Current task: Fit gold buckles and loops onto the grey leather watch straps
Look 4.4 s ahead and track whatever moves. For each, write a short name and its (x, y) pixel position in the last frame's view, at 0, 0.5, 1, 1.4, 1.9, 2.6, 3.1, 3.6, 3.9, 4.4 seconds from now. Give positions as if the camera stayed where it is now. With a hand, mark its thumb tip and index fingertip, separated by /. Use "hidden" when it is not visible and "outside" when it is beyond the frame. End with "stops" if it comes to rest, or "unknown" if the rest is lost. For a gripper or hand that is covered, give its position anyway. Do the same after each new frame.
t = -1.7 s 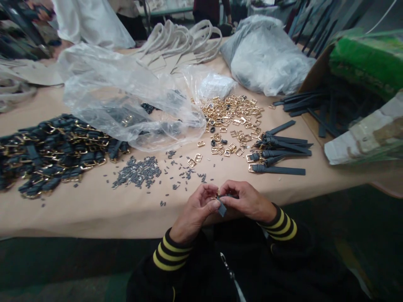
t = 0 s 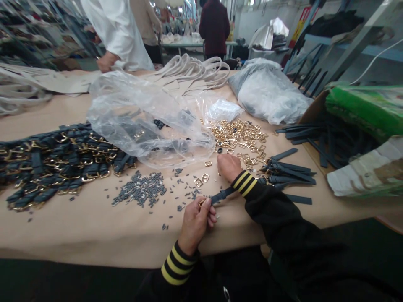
grey leather watch strap: (224, 194) (228, 191) (231, 194) (227, 191) (225, 189) (231, 199) (229, 204) (236, 218) (238, 224) (239, 226)
gold buckle: (203, 202) (205, 204) (207, 208) hidden hidden (209, 211) (208, 217) (205, 221) (208, 222) (216, 223)
small grey leather loop: (219, 170) (223, 201) (222, 206) (218, 205) (215, 204) (223, 214) (217, 220) (227, 224) (232, 226) (234, 229)
left hand: (213, 198)/(213, 208) (215, 203)/(215, 210) (218, 208)/(218, 213) (215, 205)/(217, 210) (210, 205)/(212, 212) (219, 213)/(221, 216) (223, 224)/(222, 218) (223, 222)/(220, 227) (228, 223)/(224, 228) (230, 228)/(229, 234)
right hand: (220, 163)/(219, 165) (224, 203)/(226, 206) (225, 207)/(226, 209) (222, 206)/(218, 204) (222, 212)/(216, 200) (225, 216)/(224, 214) (220, 223)/(220, 224) (240, 224)/(244, 226) (240, 230)/(243, 241) (235, 230)/(246, 239)

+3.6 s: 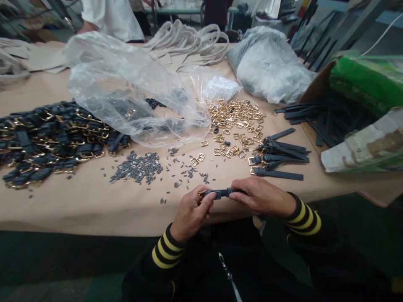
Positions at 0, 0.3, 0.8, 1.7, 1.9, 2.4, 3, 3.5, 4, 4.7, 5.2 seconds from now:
grey leather watch strap: (229, 192) (231, 197) (232, 199) (291, 146) stops
gold buckle: (201, 196) (204, 197) (211, 198) (277, 143) stops
grey leather watch strap: hidden hidden hidden hidden hidden (293, 126) (226, 198) (226, 202) (224, 195) (234, 183) (238, 181)
left hand: (216, 194)/(214, 199) (220, 195)/(218, 200) (223, 199)/(222, 205) (220, 179)/(218, 172) (221, 179)/(220, 173) (220, 177)/(220, 173) (206, 183)/(207, 194) (209, 187)/(208, 186) (191, 181)/(191, 175) (211, 163)/(212, 168) (216, 142)/(216, 144)
right hand: (232, 195)/(236, 198) (232, 200)/(234, 210) (228, 201)/(237, 209) (300, 124)/(300, 124) (307, 124)/(310, 123) (287, 126)/(284, 126) (223, 196)/(220, 198) (217, 197)/(215, 198) (218, 193)/(217, 193) (225, 175)/(227, 181) (230, 167)/(230, 174)

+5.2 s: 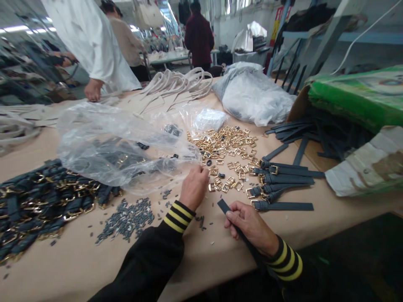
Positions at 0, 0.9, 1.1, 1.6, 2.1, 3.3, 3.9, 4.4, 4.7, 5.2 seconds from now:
grey leather watch strap: (238, 227) (236, 233) (236, 237) (233, 242) (226, 238) (243, 214) (241, 236) (240, 233) (237, 254) (234, 259)
small grey leather loop: (205, 169) (216, 224) (218, 231) (222, 234) hidden hidden (237, 230) hidden hidden hidden
gold buckle: hidden hidden hidden hidden hidden (227, 215) (221, 241) (213, 238) (215, 243) (226, 254)
left hand: (210, 178)/(211, 179) (219, 223)/(215, 220) (217, 227)/(214, 230) (219, 232)/(218, 233) (218, 227)/(219, 241) (218, 215)/(224, 216) (216, 241)/(218, 232) (213, 243)/(212, 237) (215, 249)/(217, 239) (225, 251)/(224, 246)
right hand: (226, 212)/(229, 218) (229, 228)/(228, 236) (229, 235)/(234, 244) (227, 234)/(230, 249) (220, 236)/(223, 239) (232, 215)/(232, 221) (224, 238)/(227, 243) (231, 230)/(231, 232) (231, 251)/(229, 248) (232, 258)/(231, 252)

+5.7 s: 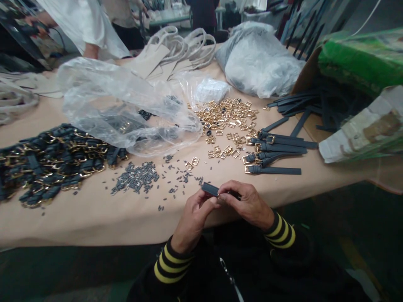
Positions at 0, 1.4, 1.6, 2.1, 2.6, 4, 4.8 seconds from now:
grey leather watch strap: (225, 195) (224, 195) (224, 195) (225, 196) (223, 205) (218, 196) (217, 175)
gold buckle: (219, 196) (220, 195) (219, 196) (221, 192) (217, 205) (201, 197) (189, 182)
left hand: (218, 197)/(220, 195) (217, 194)/(215, 191) (219, 195)/(218, 192) (206, 193)/(217, 197) (216, 203)/(214, 206) (211, 197)/(210, 202) (197, 179)/(198, 188)
right hand: (221, 197)/(218, 197) (220, 197)/(226, 193) (221, 196)/(225, 193) (222, 196)/(226, 194) (220, 207)/(222, 201) (214, 199)/(211, 199) (205, 134)/(203, 136)

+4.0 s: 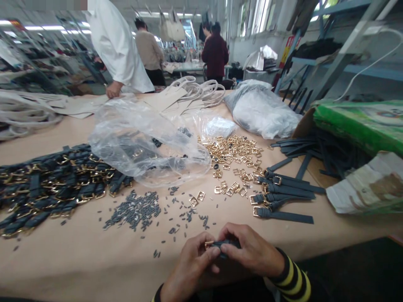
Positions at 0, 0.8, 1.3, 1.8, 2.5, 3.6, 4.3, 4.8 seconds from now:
grey leather watch strap: (228, 245) (226, 217) (230, 240) (237, 255) (234, 225) (226, 220) (229, 223) (242, 250)
small grey leather loop: hidden (212, 222) (221, 235) (233, 253) hidden (223, 230) (225, 234) (237, 250)
gold buckle: (209, 245) (196, 223) (206, 235) (207, 238) (210, 241) hidden (210, 249) (211, 255)
small grey leather loop: (216, 166) (213, 168) (219, 237) (245, 265) (231, 237) (225, 242) (218, 248) (232, 251)
left hand: (221, 248)/(218, 253) (205, 221)/(205, 231) (216, 234)/(214, 244) (222, 246)/(219, 260) (219, 241)/(218, 247) (219, 244)/(222, 252) (225, 255)/(222, 253) (226, 258)/(223, 262)
right hand: (223, 250)/(220, 248) (216, 170)/(213, 171) (227, 243)/(224, 244) (246, 265)/(244, 267) (229, 235)/(229, 234) (227, 249)/(226, 241) (226, 248)/(223, 253) (242, 257)/(243, 259)

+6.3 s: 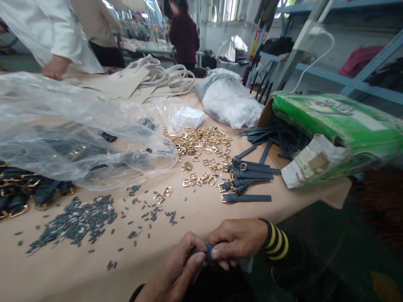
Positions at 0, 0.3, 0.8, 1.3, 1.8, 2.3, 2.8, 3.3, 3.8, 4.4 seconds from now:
grey leather watch strap: (215, 253) (216, 232) (219, 236) (217, 240) (231, 204) (240, 162) (228, 166) (217, 166) (236, 164) (242, 167)
small grey leather loop: (210, 253) (209, 232) (213, 236) (211, 241) (224, 204) (221, 181) (219, 166) (205, 167) (228, 165) (231, 166)
gold buckle: hidden (192, 232) (200, 221) (207, 211) (213, 203) (211, 180) (210, 165) hidden hidden (224, 167)
small grey leather loop: (207, 253) (207, 232) (211, 237) (209, 241) (219, 204) (217, 181) (216, 166) (202, 167) (225, 166) (228, 167)
grey leather watch strap: (266, 151) (266, 151) (266, 151) (266, 151) (266, 151) (266, 151) (266, 149) (265, 148) (262, 147) (210, 224)
left hand: (201, 256)/(203, 262) (202, 238)/(205, 234) (206, 242)/(208, 240) (208, 247)/(209, 243) (214, 215)/(217, 202) (228, 166)/(233, 159) (212, 165)/(212, 165) (199, 172)/(200, 169) (222, 165)/(225, 164) (186, 200)/(186, 207)
right hand: (212, 259)/(223, 266) (213, 239)/(221, 244) (215, 241)/(219, 249) (214, 247)/(223, 254) (229, 205)/(234, 212) (247, 153)/(243, 152) (257, 149)/(259, 150) (262, 152)/(266, 152) (264, 153)/(263, 154) (213, 226)/(216, 230)

